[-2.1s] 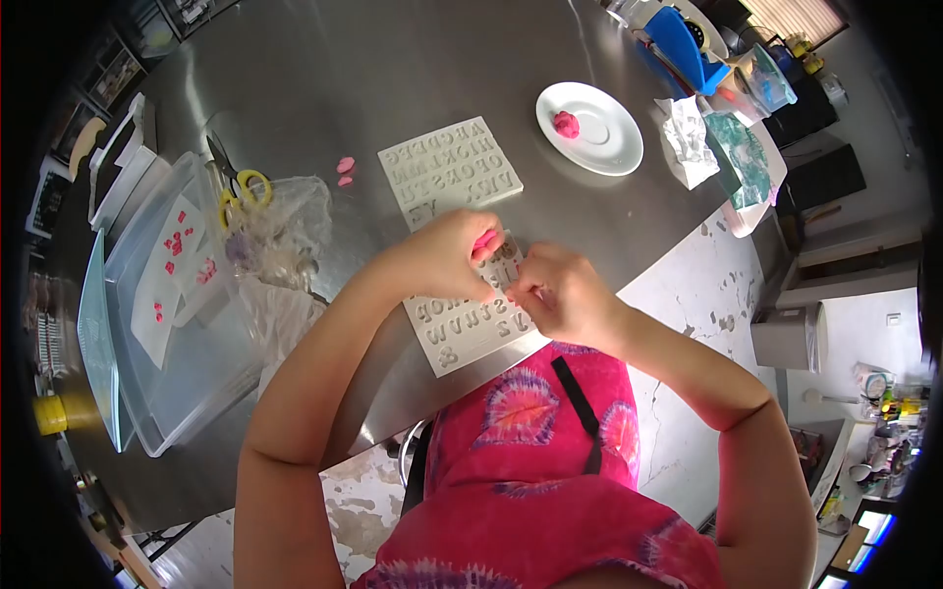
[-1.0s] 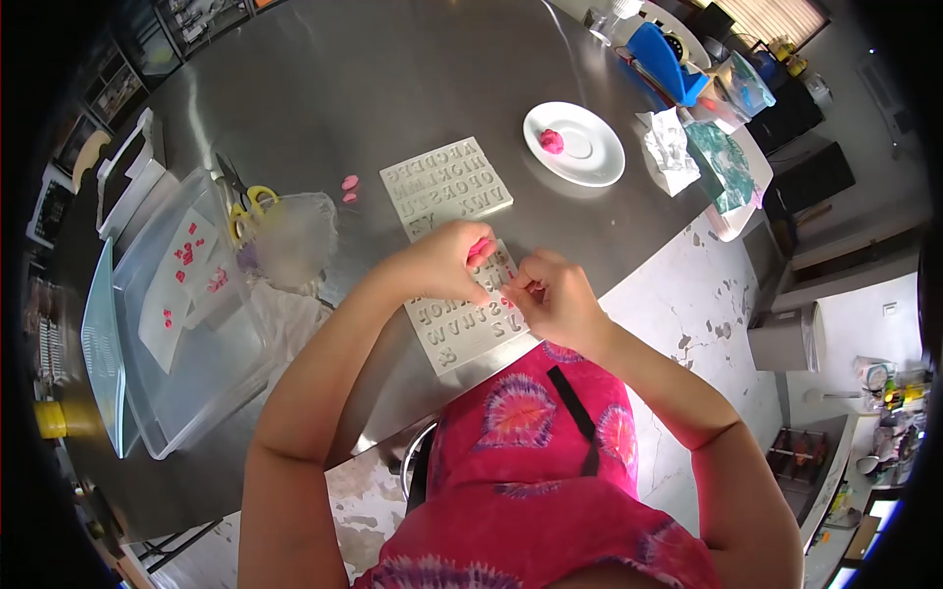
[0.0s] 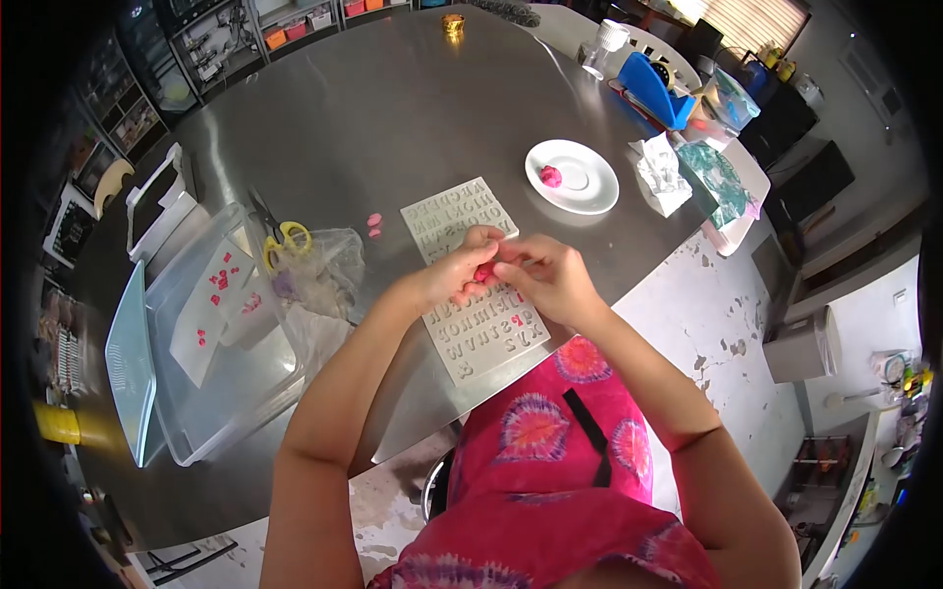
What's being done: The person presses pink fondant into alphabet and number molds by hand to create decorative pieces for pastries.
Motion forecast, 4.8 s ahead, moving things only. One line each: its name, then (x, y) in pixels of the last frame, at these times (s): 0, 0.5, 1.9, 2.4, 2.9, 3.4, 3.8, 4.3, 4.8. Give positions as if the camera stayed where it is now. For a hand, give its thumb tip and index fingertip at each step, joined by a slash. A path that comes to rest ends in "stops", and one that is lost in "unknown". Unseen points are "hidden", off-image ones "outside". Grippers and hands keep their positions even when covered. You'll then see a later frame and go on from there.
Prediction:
pink fondant piece: (485, 272) (503, 245) (505, 253) (501, 250) (509, 252) (513, 245) (514, 248) (509, 247) (504, 242)
left hand: (494, 243)/(504, 242) (496, 237)/(502, 217) (504, 250)/(514, 264) (495, 239)/(508, 260) (502, 243)/(509, 271) (508, 253)/(519, 249) (508, 261)/(514, 253) (510, 257)/(511, 247) (506, 250)/(505, 238)
right hand: (502, 265)/(499, 254) (498, 242)/(499, 243) (507, 248)/(496, 242) (500, 246)/(487, 233) (506, 254)/(506, 244) (514, 242)/(510, 239) (520, 245)/(519, 242) (528, 228)/(510, 228) (503, 241)/(500, 222)

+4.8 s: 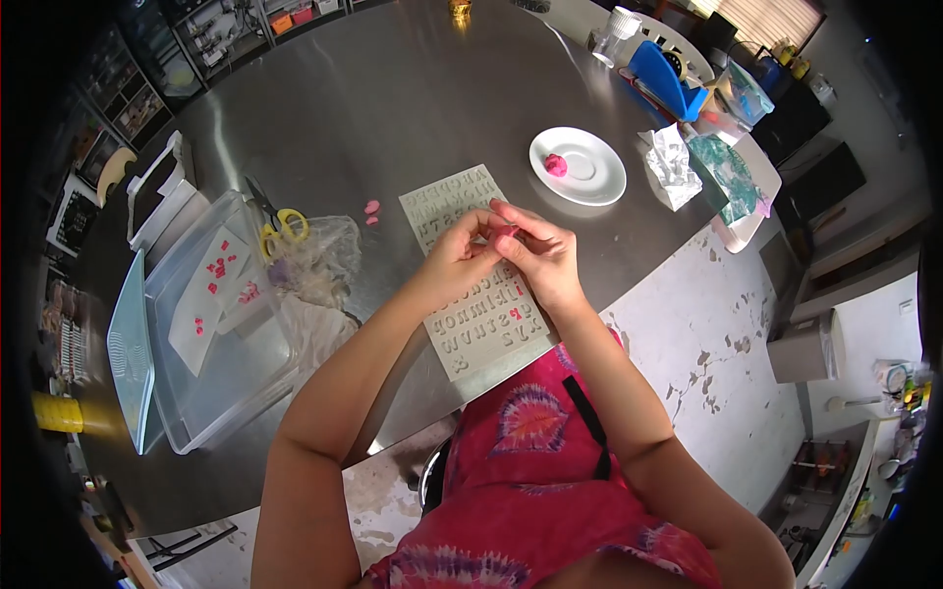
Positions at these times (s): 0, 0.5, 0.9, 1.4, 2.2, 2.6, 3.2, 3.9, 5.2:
pink fondant piece: (504, 233) (510, 234) (510, 232) (508, 243) (521, 280) (518, 332) (507, 332) (501, 340) (501, 340)
left hand: (505, 242)/(505, 229) (506, 258)/(493, 219) (511, 249)/(504, 234) (499, 230)/(494, 230) (498, 255)/(495, 260) (471, 303)/(481, 294) (476, 318)/(478, 298) (472, 314)/(478, 287) (503, 347)/(484, 339)
right hand: (502, 232)/(500, 212) (508, 232)/(508, 233) (497, 237)/(501, 236) (488, 242)/(500, 227) (511, 293)/(515, 272) (513, 338)/(512, 322) (493, 326)/(497, 320) (497, 319)/(502, 325) (505, 317)/(505, 314)

